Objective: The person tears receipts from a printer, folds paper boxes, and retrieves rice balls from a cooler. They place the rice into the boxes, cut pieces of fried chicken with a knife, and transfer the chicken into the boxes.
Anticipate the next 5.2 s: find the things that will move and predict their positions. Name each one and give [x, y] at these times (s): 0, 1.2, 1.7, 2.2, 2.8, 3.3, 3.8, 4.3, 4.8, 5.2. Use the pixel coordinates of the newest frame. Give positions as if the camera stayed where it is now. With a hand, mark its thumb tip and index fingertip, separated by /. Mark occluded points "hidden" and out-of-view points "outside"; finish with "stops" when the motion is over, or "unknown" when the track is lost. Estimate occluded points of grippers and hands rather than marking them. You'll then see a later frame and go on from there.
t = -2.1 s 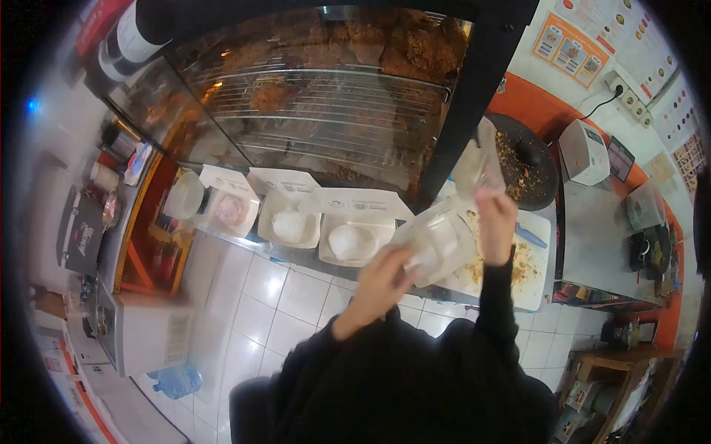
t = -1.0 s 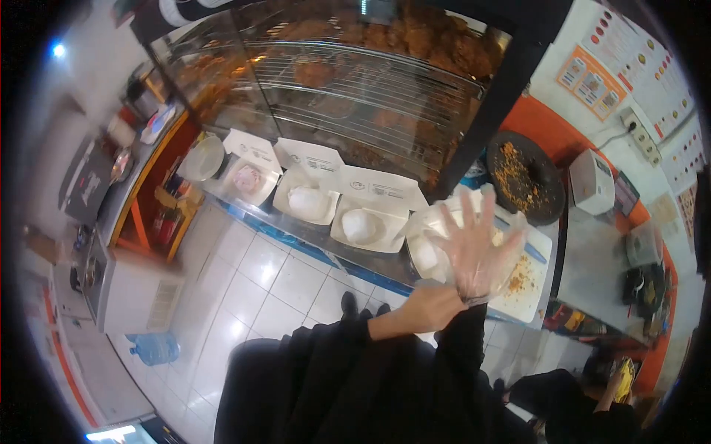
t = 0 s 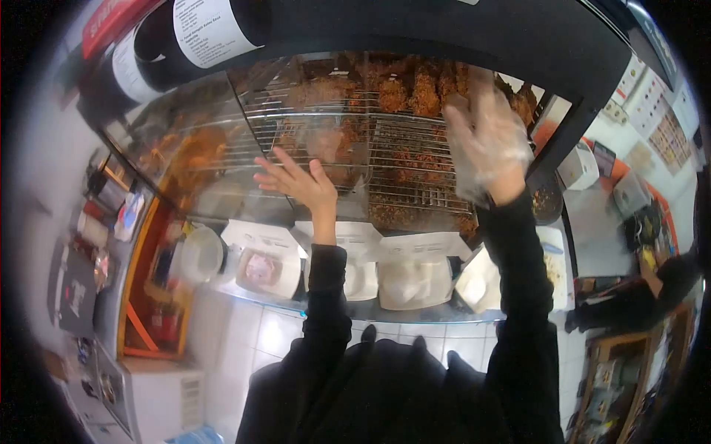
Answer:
sliding glass display door: [306, 144] [300, 160] [300, 160] [300, 160] [300, 160] [300, 160] [300, 160] hidden hidden hidden
fried chicken piece: hidden hidden hidden hidden hidden hidden [548, 229] [546, 210] [564, 180] [552, 260]
fried chicken piece: hidden [527, 165] [520, 238] stops
fried chicken piece: hidden [497, 152] [517, 237] [520, 241] [524, 246] stops
fried chicken piece: hidden hidden hidden hidden hidden hidden [513, 198] [541, 202] [534, 203] [534, 203]
left hand: [318, 160]/[276, 146] [289, 222]/[270, 203] [334, 258]/[325, 239] [314, 271]/[309, 253] [284, 258]/[283, 241] [316, 254]/[319, 234] [333, 243]/[337, 225] [496, 255]/[492, 240] [535, 262]/[541, 250] [540, 275]/[539, 267]
right hand: [463, 103]/[476, 84] [554, 187]/[535, 157] [522, 241]/[525, 230] [530, 162]/[537, 128] [503, 101]/[504, 87] [506, 102]/[508, 91] [565, 242]/[553, 229] [543, 223]/[545, 213] [566, 192]/[566, 185] [557, 255]/[553, 242]

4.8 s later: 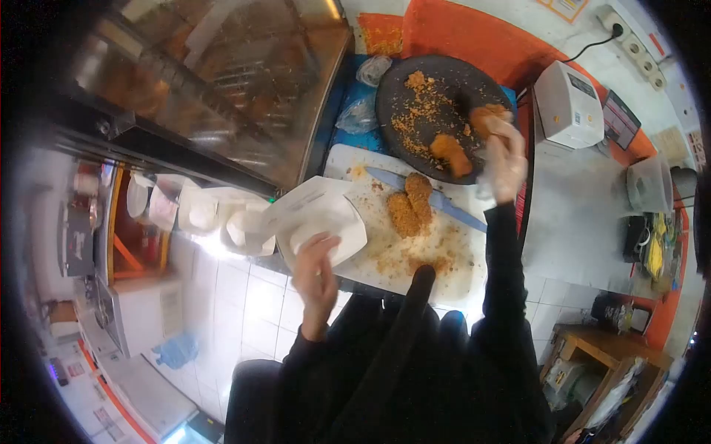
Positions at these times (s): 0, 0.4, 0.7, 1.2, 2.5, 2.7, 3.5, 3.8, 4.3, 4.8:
blue kitchen knife: [438, 201] [438, 201] [436, 199] [459, 224] [460, 261] [471, 260] [448, 274] [446, 261] [435, 261] [475, 256]
fried chicken piece: [489, 120] [426, 249] [432, 245] [416, 240] [448, 269] stops
left hand: [323, 255]/[333, 241] [410, 260]/[411, 248] [429, 267]/[418, 238] [412, 261]/[404, 228] [484, 222]/[484, 206] [491, 218]/[489, 201] [475, 229]/[475, 215] [472, 222]/[471, 206] [466, 221]/[465, 207] [479, 209]/[475, 201]
right hand: [494, 142]/[495, 131] [441, 245]/[434, 223] [465, 224]/[462, 200] [478, 255]/[485, 253] [464, 285]/[469, 288] [477, 284]/[482, 292] [451, 296]/[452, 304] [448, 284]/[448, 292] [440, 291]/[441, 291] [483, 272]/[491, 276]

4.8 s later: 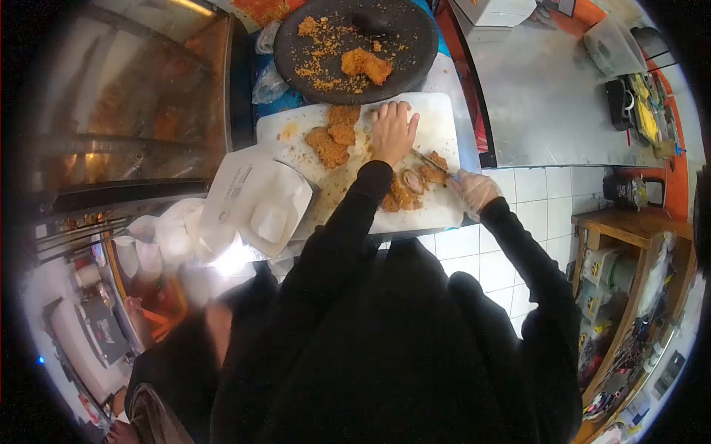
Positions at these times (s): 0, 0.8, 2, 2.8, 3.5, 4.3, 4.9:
blue kitchen knife: [435, 165] [408, 126] [396, 124] [476, 170] [421, 194] [415, 175] [402, 197]
fried chicken piece: [409, 188] [397, 196] [284, 197] stops
fried chicken piece: [343, 122] [343, 122] [343, 122] [391, 157] [405, 189] stops
left hand: [418, 114]/[410, 108] [269, 247]/[271, 236] [283, 223]/[281, 219] [392, 172]/[377, 151] [408, 140]/[406, 128] [401, 119]/[391, 115] [391, 137]/[381, 132]
right hand: [453, 179]/[465, 181] [402, 186]/[411, 147] [443, 142]/[437, 124] [485, 217]/[485, 219] [435, 219]/[443, 218] [438, 197]/[447, 196] [417, 222]/[428, 218]

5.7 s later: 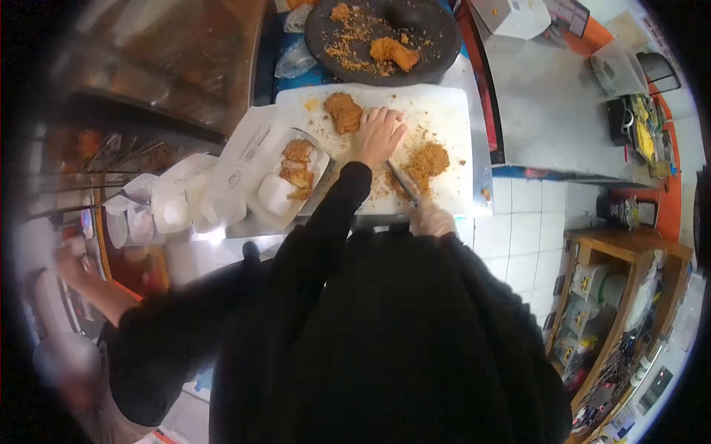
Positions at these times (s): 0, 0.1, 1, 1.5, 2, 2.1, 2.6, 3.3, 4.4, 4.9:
blue kitchen knife: [403, 182] [403, 180] [411, 118] [411, 118] [411, 118] [411, 118] [411, 118] [411, 118] [434, 175] [430, 160]
fried chicken piece: [422, 168] [422, 168] [410, 176] [429, 153] [214, 200] [215, 203] [231, 195] [231, 195] hidden hidden
fried chicken piece: [394, 53] [394, 53] [394, 53] [394, 53] [394, 53] [394, 53] [392, 53] [395, 166] [419, 164] [419, 164]
left hand: [406, 124]/[399, 118] [406, 127]/[399, 121] [284, 249]/[276, 237] [281, 217]/[267, 211] [276, 215]/[264, 204] [277, 216]/[265, 205] [276, 228]/[267, 219] [380, 201]/[369, 180] [431, 120]/[426, 106] [425, 105]/[414, 97]
right hand: [414, 211]/[422, 205] [416, 210]/[423, 203] [409, 182]/[407, 143] [405, 161]/[406, 141] [208, 213]/[192, 212] [209, 214]/[190, 212] [396, 42]/[397, 26] [410, 158]/[399, 123] [449, 211]/[454, 196] [442, 185]/[450, 180]

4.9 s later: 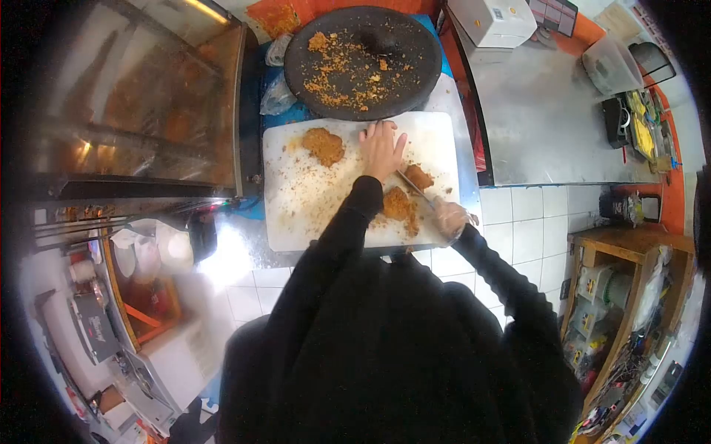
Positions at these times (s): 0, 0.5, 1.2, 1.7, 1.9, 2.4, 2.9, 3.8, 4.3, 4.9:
white paper meal box with rice: [176, 244] [176, 244] [176, 244] [176, 244] [176, 244] [176, 244] [176, 244] [176, 244] [219, 230] [256, 263]
blue kitchen knife: [417, 189] [420, 179] [418, 168] [400, 193] [393, 212] [400, 136] [410, 131] stops
fried chicken piece: [404, 198] [404, 198] [404, 198] [404, 198] [404, 198] [404, 198] [389, 210] [217, 264] [202, 262] [280, 266]
left hand: [406, 137]/[394, 129] [393, 134]/[382, 137] [388, 131]/[378, 133] [391, 152]/[383, 145] [385, 161]/[377, 155] [362, 203]/[354, 192] [282, 246]/[283, 240] [234, 266]/[224, 260] [189, 248]/[186, 247] [220, 288]/[222, 294]
right hand: [427, 216]/[436, 210] [445, 196]/[448, 186] [435, 197]/[444, 187] [403, 226]/[415, 224] [399, 235]/[413, 230] [428, 161]/[434, 138] [371, 231]/[382, 192] [222, 285]/[211, 256] [274, 283]/[253, 270] [430, 277]/[438, 255]

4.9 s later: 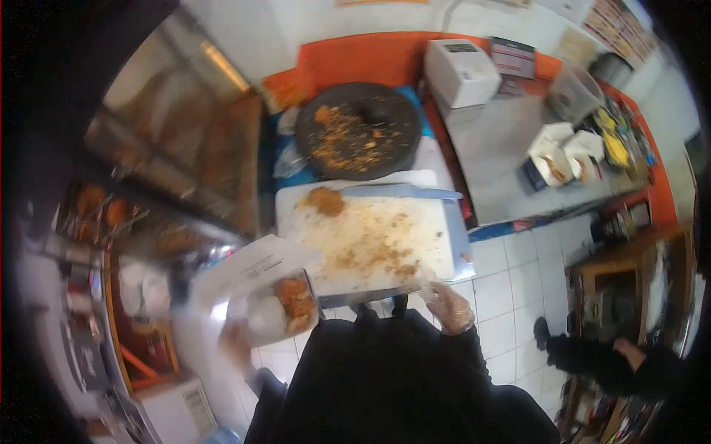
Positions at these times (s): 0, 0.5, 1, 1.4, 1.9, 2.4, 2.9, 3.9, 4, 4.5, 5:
white paper meal box with rice: [272, 300] [471, 163] [492, 150] stops
blue kitchen knife: [405, 192] [405, 192] [405, 192] [394, 190] [401, 218] [379, 241] [371, 233] [373, 219] [377, 220] [353, 246] [342, 248]
fried chicken piece: [325, 201] [325, 201] [325, 201] [326, 201] [350, 226] [356, 240] stops
fried chicken piece: [294, 302] [485, 167] [504, 153] stops
left hand: [236, 320]/[237, 328] [435, 181]/[432, 181] [418, 230]/[423, 227] [307, 202]/[307, 188] [339, 222]/[336, 218] [340, 198]/[334, 189] [343, 185]/[332, 176] [337, 183]/[327, 184] [337, 182]/[327, 184] [320, 202]/[312, 201] [309, 211]/[302, 209]
right hand: [430, 305]/[435, 284] [487, 314]/[500, 298] [463, 244]/[469, 225] [432, 198]/[429, 190] [428, 257]/[433, 251] [404, 271]/[401, 255] [388, 256]/[390, 249] [395, 228]/[398, 226] [394, 227]/[396, 225] [368, 262]/[371, 254] [368, 265]/[365, 257]

